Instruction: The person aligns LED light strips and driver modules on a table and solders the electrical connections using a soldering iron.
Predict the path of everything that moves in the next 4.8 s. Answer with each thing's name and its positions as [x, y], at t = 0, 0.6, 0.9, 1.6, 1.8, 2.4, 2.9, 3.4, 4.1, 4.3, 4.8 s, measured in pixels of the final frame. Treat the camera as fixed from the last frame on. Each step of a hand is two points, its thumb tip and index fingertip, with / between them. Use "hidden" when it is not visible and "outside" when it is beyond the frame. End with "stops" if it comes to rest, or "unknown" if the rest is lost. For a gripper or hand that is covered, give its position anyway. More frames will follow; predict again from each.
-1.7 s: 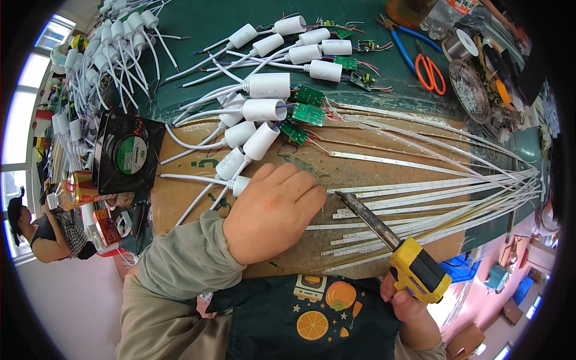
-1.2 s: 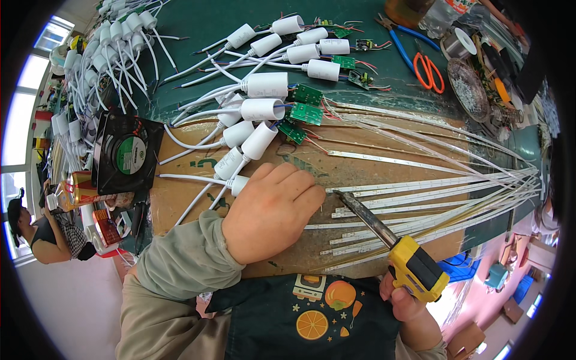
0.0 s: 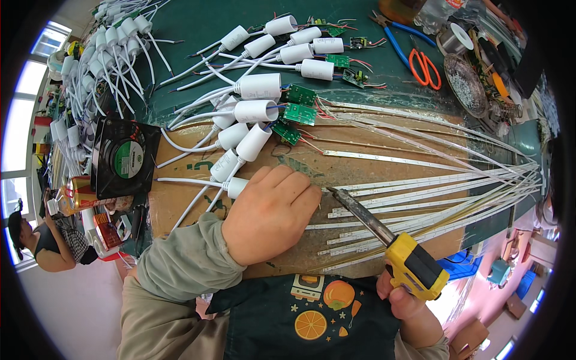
yellow soldering gun: [402, 251] [402, 251] [403, 251] [401, 249] [400, 250] [401, 252] [401, 252] [445, 232] [454, 219] stops
right hand: [384, 295]/[387, 259] [386, 295]/[390, 257] [386, 293]/[389, 256] [385, 292]/[388, 256] [385, 292]/[388, 257] [383, 294]/[387, 259] [382, 296]/[387, 259] [426, 278]/[420, 234] [437, 263]/[430, 222] stops

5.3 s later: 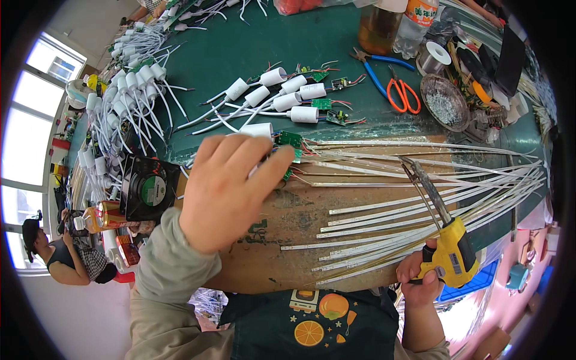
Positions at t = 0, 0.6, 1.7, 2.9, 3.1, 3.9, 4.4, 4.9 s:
yellow soldering gun: [452, 234] [455, 233] [455, 232] [444, 233] [444, 231] [445, 232] [443, 230] [439, 229]
thin white LED strip: [407, 166] [384, 165] [384, 165] hidden hidden hidden hidden hidden
left hand: [263, 177]/[282, 157] [316, 331]/[312, 314] [310, 340]/[329, 326] [306, 75]/[309, 72] [292, 37]/[296, 33] [313, 215]/[325, 207] [307, 214]/[319, 206] [316, 230]/[329, 222]

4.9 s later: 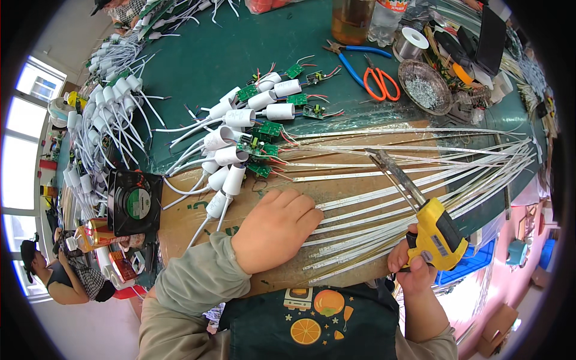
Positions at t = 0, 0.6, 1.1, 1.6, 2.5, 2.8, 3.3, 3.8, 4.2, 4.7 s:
yellow soldering gun: [431, 216] [402, 250] [393, 255] [388, 250] [390, 246] [389, 247] [390, 246] [390, 246] [389, 245] [386, 242]
left hand: [305, 227]/[317, 218] [296, 224]/[309, 214] [296, 216]/[307, 208] [294, 217]/[307, 209] unknown
right hand: [416, 263]/[410, 222] [386, 287]/[386, 288] [381, 293]/[384, 283] [382, 292]/[383, 255] [384, 289]/[385, 250] [383, 289]/[386, 250] [383, 289]/[385, 252] [383, 290]/[386, 250] [384, 289]/[387, 249] [381, 284]/[385, 249]

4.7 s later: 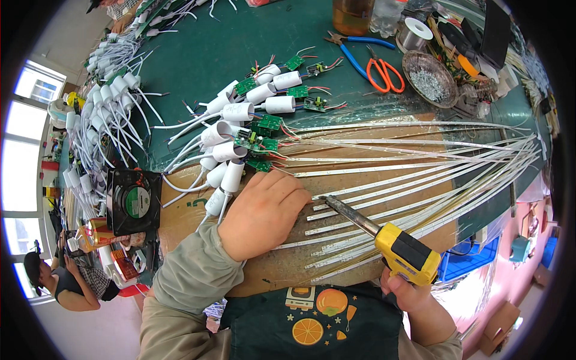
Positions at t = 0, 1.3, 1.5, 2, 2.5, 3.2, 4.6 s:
right hand: [385, 283]/[389, 246] [386, 281]/[385, 259] [386, 281]/[386, 255] [387, 284]/[390, 247] [384, 286]/[388, 249] [381, 286]/[381, 260] [388, 286]/[392, 249]

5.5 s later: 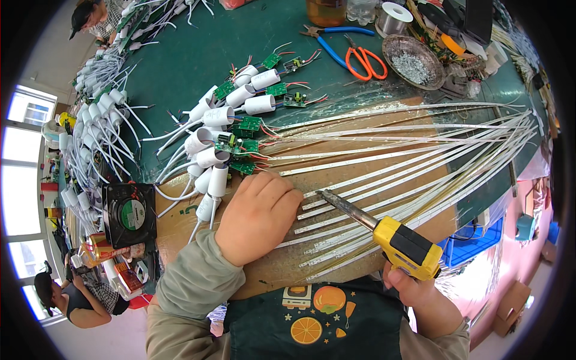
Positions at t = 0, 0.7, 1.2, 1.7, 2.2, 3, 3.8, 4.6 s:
yellow soldering gun: [389, 233] [396, 230] [400, 232] [393, 237] [396, 237] [392, 239] [397, 238] [480, 110]
right hand: [388, 276]/[388, 248] [391, 275]/[394, 238] [393, 274]/[390, 242] [388, 284]/[388, 246] [388, 282]/[389, 247] [382, 287]/[384, 250] [389, 282]/[387, 250] [471, 136]/[466, 124]

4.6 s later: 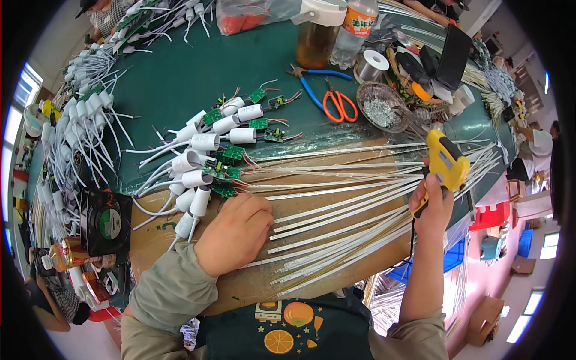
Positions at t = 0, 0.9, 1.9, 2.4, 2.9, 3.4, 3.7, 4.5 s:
yellow soldering gun: [437, 148] [425, 142] [411, 227] [411, 224] stops
white socket with green driver board: hidden hidden hidden [204, 224] [192, 170] stops
white socket with green driver board: [187, 132] [187, 132] [187, 132] [187, 132] [170, 122] [150, 110] [173, 215] hidden
thin white LED strip: [369, 193] [369, 193] [369, 193] [362, 185] [364, 168] hidden hidden hidden
left hand: [264, 230]/[269, 223] [263, 230]/[268, 223] [263, 234]/[268, 221] [226, 242]/[230, 222] [212, 127]/[213, 111] [177, 95]/[187, 83] [209, 215]/[221, 199] [244, 226]/[252, 214]
right hand: [427, 171]/[423, 160] [422, 164]/[417, 171] [398, 266]/[390, 230] [399, 262]/[389, 228] [396, 262]/[387, 227] stops

